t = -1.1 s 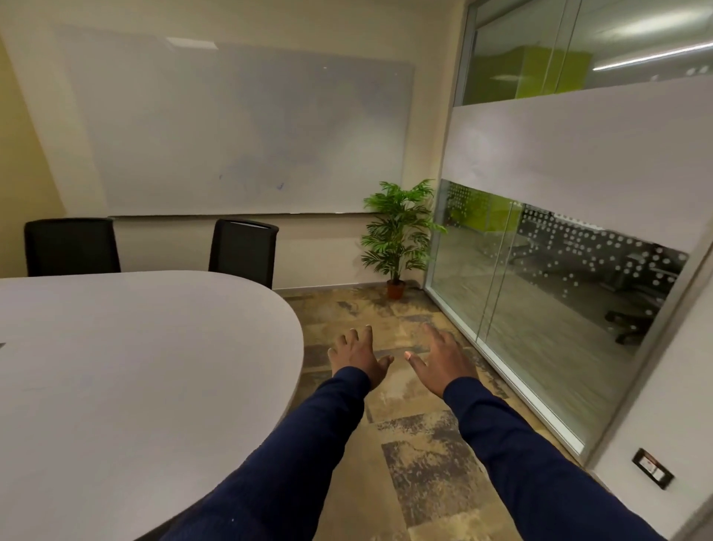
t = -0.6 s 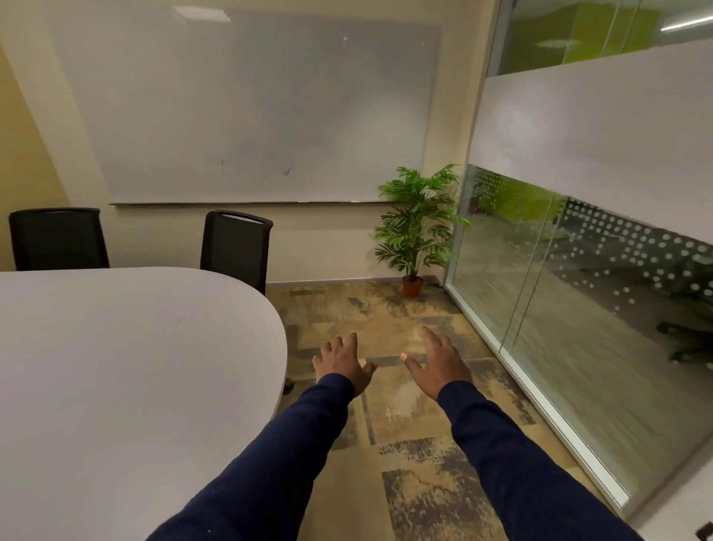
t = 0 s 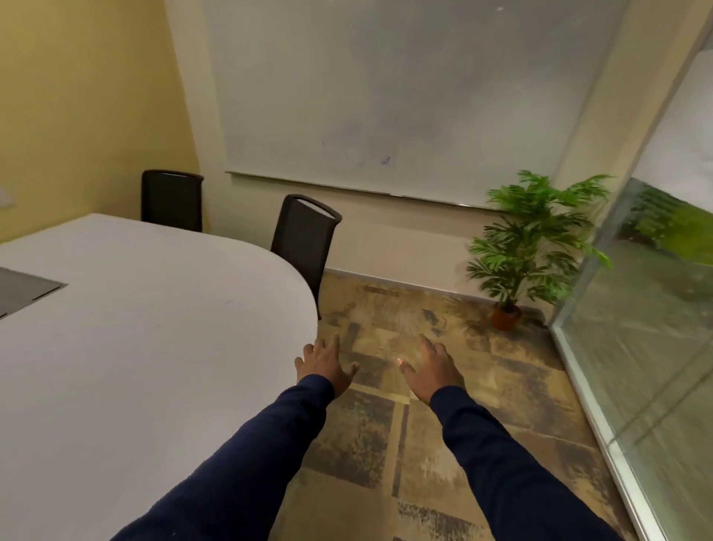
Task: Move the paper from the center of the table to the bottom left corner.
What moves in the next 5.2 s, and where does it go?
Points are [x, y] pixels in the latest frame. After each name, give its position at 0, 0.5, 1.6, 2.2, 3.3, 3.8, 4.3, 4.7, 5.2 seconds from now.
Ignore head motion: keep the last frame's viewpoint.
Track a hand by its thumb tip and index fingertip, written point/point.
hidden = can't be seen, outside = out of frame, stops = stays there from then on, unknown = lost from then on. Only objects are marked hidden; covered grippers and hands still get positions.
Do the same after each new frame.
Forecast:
white sheet of paper: hidden [116, 320] [116, 320] [116, 320] [102, 313] [94, 294] [78, 319] [47, 395] [8, 470]
left hand: [359, 362]/[337, 334] [276, 315]/[255, 306] [169, 335]/[136, 349] [150, 336]/[118, 348] [114, 324]/[118, 330] [91, 305]/[97, 308] [25, 308]/[25, 309] outside outside
right hand: [400, 357]/[419, 334] [310, 301]/[322, 284] [187, 316]/[180, 309] [154, 332]/[144, 321] [154, 337]/[140, 324] [128, 302]/[127, 296] [110, 302]/[109, 324] [86, 357]/[87, 364] [49, 412]/[54, 416]

